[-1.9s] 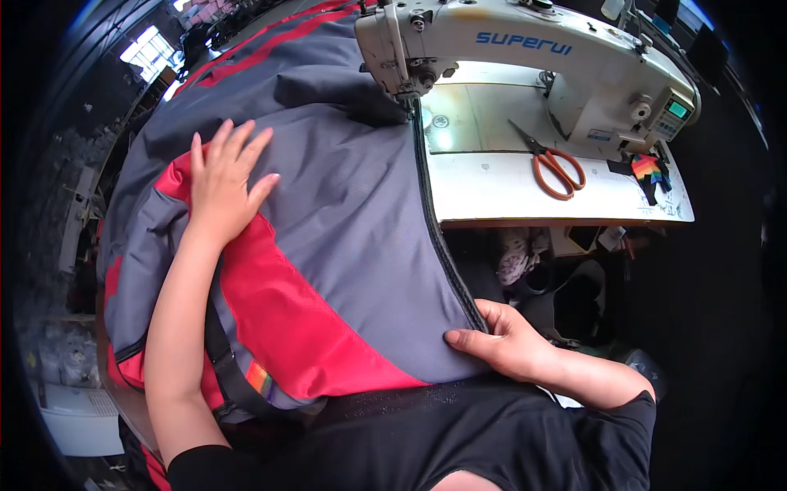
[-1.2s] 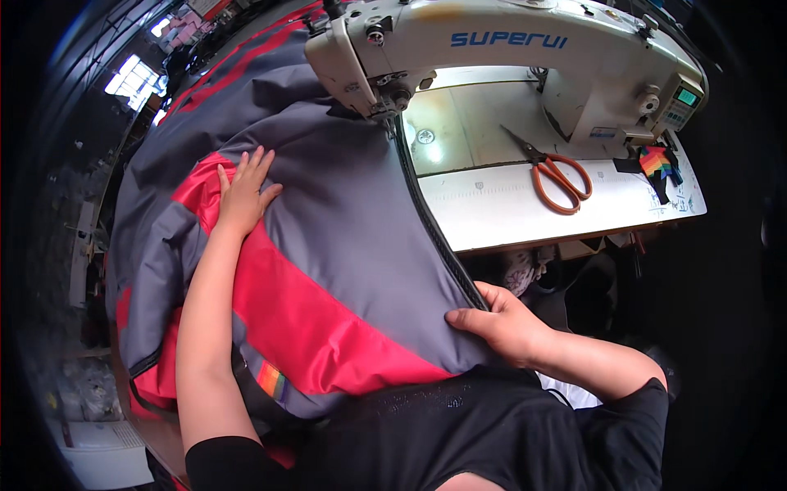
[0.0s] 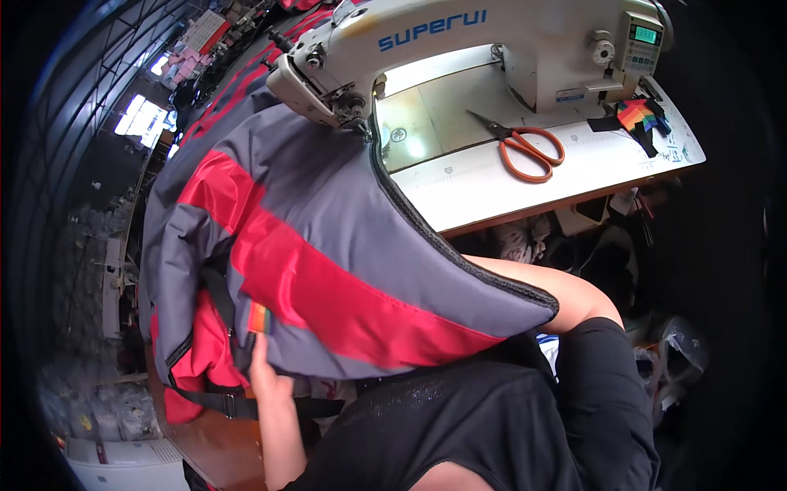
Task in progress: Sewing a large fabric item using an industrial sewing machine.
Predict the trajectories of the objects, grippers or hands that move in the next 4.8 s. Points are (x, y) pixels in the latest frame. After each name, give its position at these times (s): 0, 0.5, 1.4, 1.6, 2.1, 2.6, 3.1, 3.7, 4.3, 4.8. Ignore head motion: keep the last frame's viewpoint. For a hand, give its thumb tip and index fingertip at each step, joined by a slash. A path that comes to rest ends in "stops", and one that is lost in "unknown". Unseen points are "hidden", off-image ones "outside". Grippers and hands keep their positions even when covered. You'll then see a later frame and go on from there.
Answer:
large gray and red fabric cover: (301, 233) (288, 228) (274, 229) (268, 223) (272, 213) (270, 203) (278, 192) (247, 218) (211, 222) (191, 279)
left hand: (255, 331)/(264, 323) (219, 303)/(207, 299) (217, 296)/(204, 286) (225, 303)/(212, 289) (232, 285)/(216, 273) (246, 259)/(233, 247) (255, 202)/(244, 193) (255, 201)/(250, 193) (187, 222)/(192, 214) (185, 456)/(161, 444)
right hand: (388, 213)/(353, 225) (395, 252)/(384, 216) (388, 255)/(381, 236) (398, 247)/(391, 232) (408, 221)/(395, 204) (406, 199)/(390, 183) (402, 181)/(379, 165) (404, 167)/(380, 158) (334, 205)/(286, 189) (318, 199)/(310, 166)

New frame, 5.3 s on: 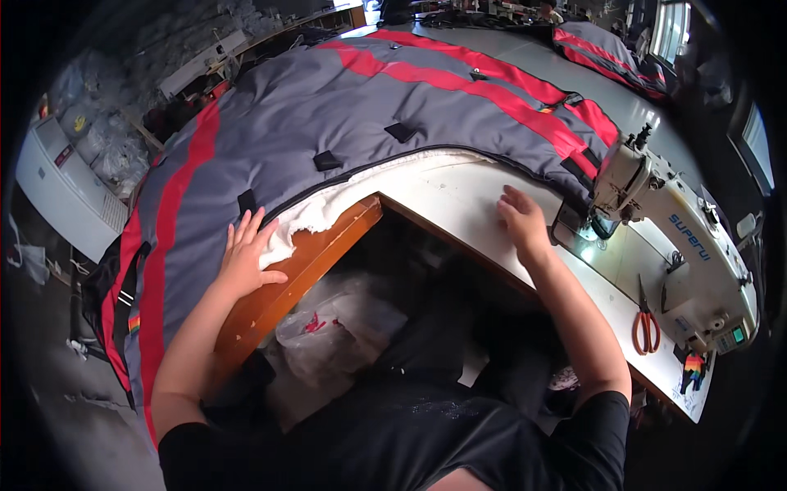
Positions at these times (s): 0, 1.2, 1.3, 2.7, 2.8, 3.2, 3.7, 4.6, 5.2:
large gray and red fabric cover: (283, 129) (352, 138) (350, 140) (387, 131) (380, 131) (383, 136) (384, 135) (377, 140) (380, 141)
white fleece trim strip: (314, 211) (370, 255) (370, 255) (415, 210) (404, 208) (418, 214) (471, 197) (474, 201) (479, 201)
left hand: (279, 269)/(275, 224) (320, 251)/(316, 250) (337, 222)/(333, 222) (464, 152)/(460, 153) (461, 147)/(449, 148) (470, 165)/(464, 161) (484, 192)/(479, 175) (482, 180)/(473, 181) (485, 188)/(474, 186)
right hand: (499, 202)/(504, 187) (480, 217)/(488, 176) (489, 215)/(493, 175) (466, 247)/(455, 218) (485, 223)/(478, 195) (534, 178)/(543, 162) (518, 186)/(526, 163) (534, 172)/(541, 175) (517, 147)/(507, 145)

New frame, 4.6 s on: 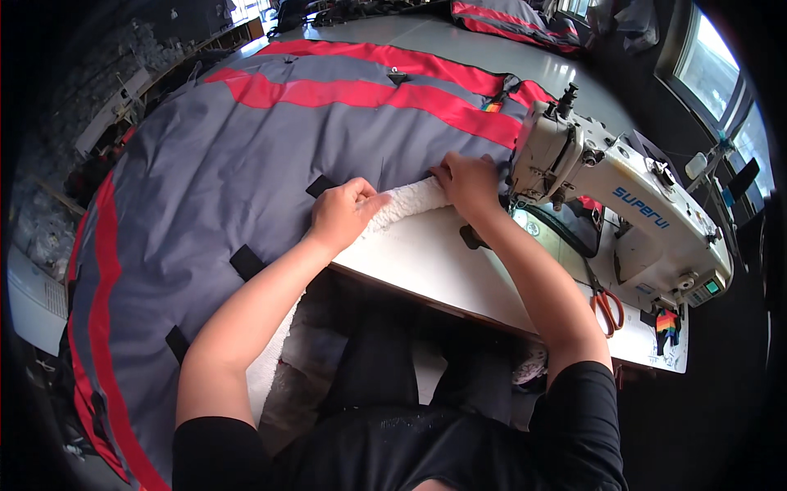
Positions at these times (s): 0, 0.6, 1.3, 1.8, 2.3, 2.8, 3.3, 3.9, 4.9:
large gray and red fabric cover: (252, 178) (255, 179) (259, 177) (262, 167) (274, 161) (328, 150) (363, 146) (351, 160) (368, 193)
white fleece trim strip: (375, 217) (379, 216) (384, 207) (365, 228) (327, 245) (325, 249) (340, 254) (372, 274) (463, 307)
left hand: (378, 192)/(368, 195) (382, 201)/(370, 200) (399, 214)/(389, 184) (385, 196)/(375, 197) (414, 199)/(437, 188) (412, 200)/(445, 184) (427, 209)/(465, 198) (476, 232)/(496, 219) (491, 246)/(498, 226)
right hand: (439, 166)/(447, 167) (412, 144)/(400, 143) (420, 183)/(420, 177) (429, 180)/(432, 174) (444, 184)/(455, 181) (548, 226)/(541, 202) (553, 220)/(546, 214) (406, 319)/(389, 282) (541, 240)/(541, 217)

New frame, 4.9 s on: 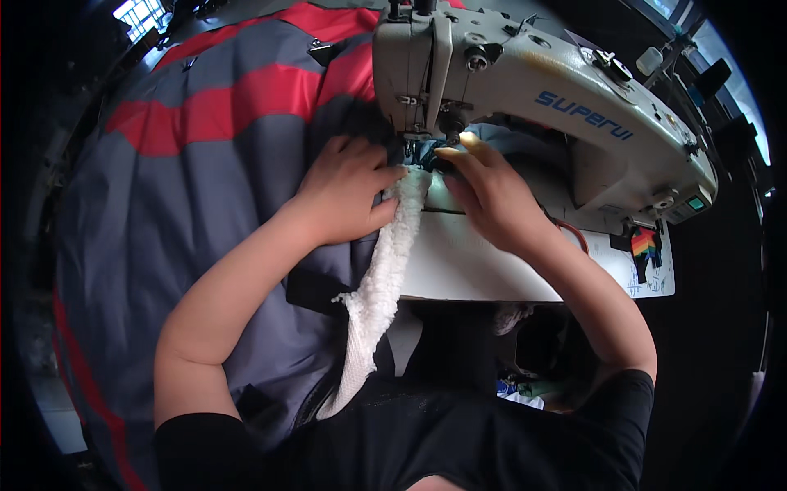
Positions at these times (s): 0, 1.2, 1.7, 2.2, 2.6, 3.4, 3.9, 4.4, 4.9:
large gray and red fabric cover: (228, 196) (213, 189) (212, 206) (204, 233) (187, 323) (177, 329) (175, 333) (181, 291) (209, 290)
white fleece trim strip: (381, 282) (390, 263) (393, 273) (380, 268) (364, 358) (334, 346) (340, 338) (346, 310) (402, 308)
left hand: (393, 204)/(398, 175) (398, 178)/(398, 158) (401, 176)/(394, 162) (383, 154)/(392, 144) (345, 394)/(334, 384) (310, 375)/(310, 354) (326, 356)/(315, 355) (322, 355)/(317, 316) (380, 362)/(382, 351)
right hand: (454, 180)/(448, 152) (444, 181)/(427, 164) (447, 177)/(428, 162) (446, 161)/(428, 149) (409, 355)/(410, 339) (398, 258)/(385, 252) (374, 254)/(371, 243) (389, 264)/(379, 248) (406, 210)/(404, 188)

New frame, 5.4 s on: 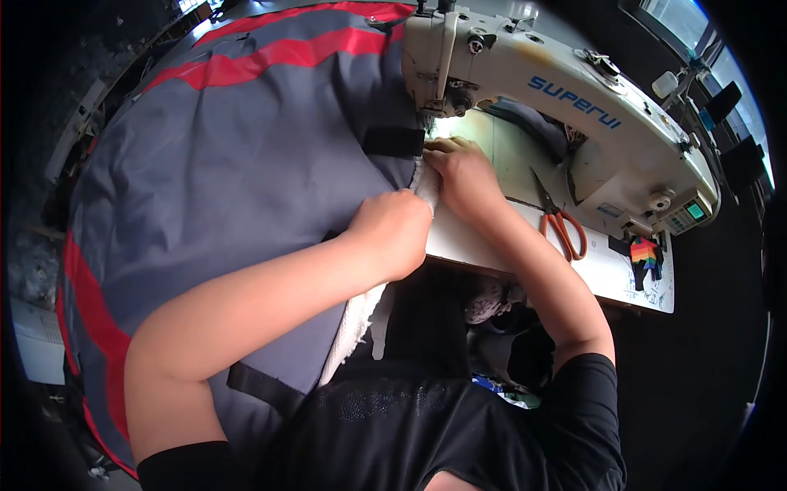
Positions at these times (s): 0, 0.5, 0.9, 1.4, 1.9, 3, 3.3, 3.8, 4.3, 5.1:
large gray and red fabric cover: (246, 190) (254, 187) (240, 210) (217, 243) (212, 270) (206, 257) (203, 256) (204, 245) (201, 241) (231, 202)
white fleece trim strip: (418, 221) (384, 249) (397, 226) (399, 283) (359, 337) (406, 272) (403, 264) (416, 248) (394, 248) (410, 220)
left hand: (400, 235)/(402, 233) (420, 179)/(422, 176) (372, 195)/(374, 177) (357, 261)/(369, 230) (373, 285)/(386, 246) (358, 271)/(395, 249) (360, 248)/(384, 230) (386, 233)/(407, 216) (354, 225)/(380, 217) (386, 202)/(414, 182)
right hand: (437, 168)/(423, 154) (441, 164)/(428, 152) (412, 299)/(424, 290) (344, 327)/(334, 325) (363, 412)/(390, 410) (394, 292)/(412, 298) (390, 277)/(423, 250) (426, 241)/(425, 253) (381, 302)/(398, 253) (396, 276)/(405, 271)

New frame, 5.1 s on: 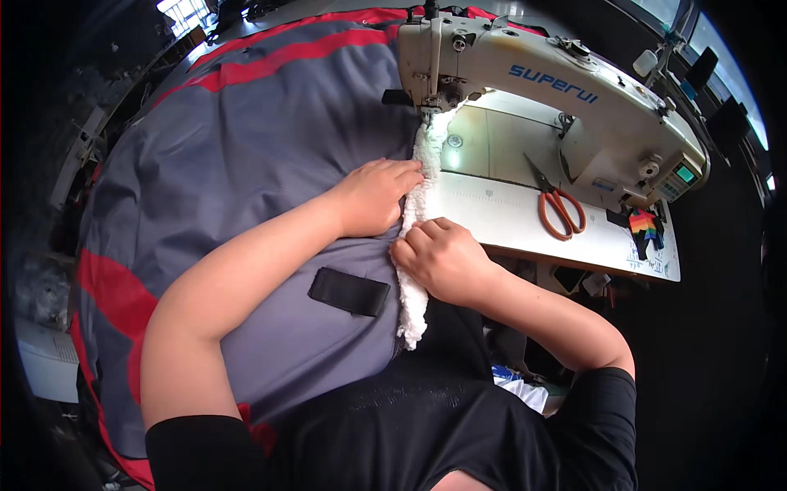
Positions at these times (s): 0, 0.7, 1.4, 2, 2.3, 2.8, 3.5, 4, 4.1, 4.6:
large gray and red fabric cover: (252, 196) (270, 155) (322, 157) (421, 198) stops
white fleece trim strip: (418, 209) (429, 174) (405, 161) (437, 180) stops
small stack of white labels: hidden hidden hidden hidden hidden hidden (532, 296) (466, 315) (465, 315) (463, 306)
left hand: (394, 194)/(419, 175) (412, 147)/(420, 138) (390, 151)/(413, 142) (443, 214)/(473, 215) (465, 304)/(484, 304) (461, 306)/(483, 305) (457, 336)/(462, 319) (463, 310)/(462, 311) (461, 309)/(461, 311) (454, 299)/(457, 295)
right hand: (409, 260)/(416, 254) (427, 202)/(426, 193) (414, 213)/(415, 197) (586, 277)/(586, 276) (552, 242)/(558, 232) (554, 230)/(564, 215) (540, 312)/(534, 313) (484, 326)/(488, 300) (482, 325)/(489, 299) (480, 316)/(493, 293)

